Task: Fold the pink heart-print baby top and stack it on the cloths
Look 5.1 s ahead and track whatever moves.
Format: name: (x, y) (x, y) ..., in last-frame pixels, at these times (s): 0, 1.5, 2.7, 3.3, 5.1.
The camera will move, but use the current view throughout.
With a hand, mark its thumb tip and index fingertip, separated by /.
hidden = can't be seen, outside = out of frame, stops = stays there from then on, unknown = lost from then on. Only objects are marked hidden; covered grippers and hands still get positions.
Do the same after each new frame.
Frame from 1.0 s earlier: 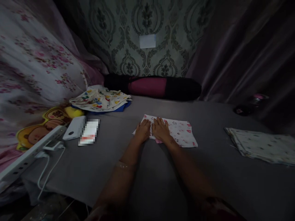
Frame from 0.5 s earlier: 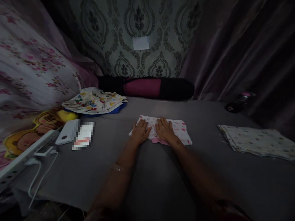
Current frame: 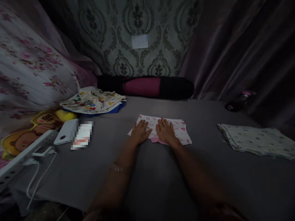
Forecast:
left hand: (151, 130)/(148, 123) (150, 129)/(148, 123) (150, 129)/(149, 123) (147, 128)/(149, 123) (144, 123)/(140, 126)
right hand: (157, 126)/(159, 120) (170, 124)/(173, 120) (164, 125)/(167, 121) (151, 130)/(152, 123) (181, 128)/(180, 129)

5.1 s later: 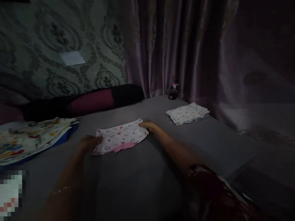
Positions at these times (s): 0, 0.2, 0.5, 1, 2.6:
pink heart-print baby top: (120, 136) (120, 136) (121, 136) hidden (185, 110)

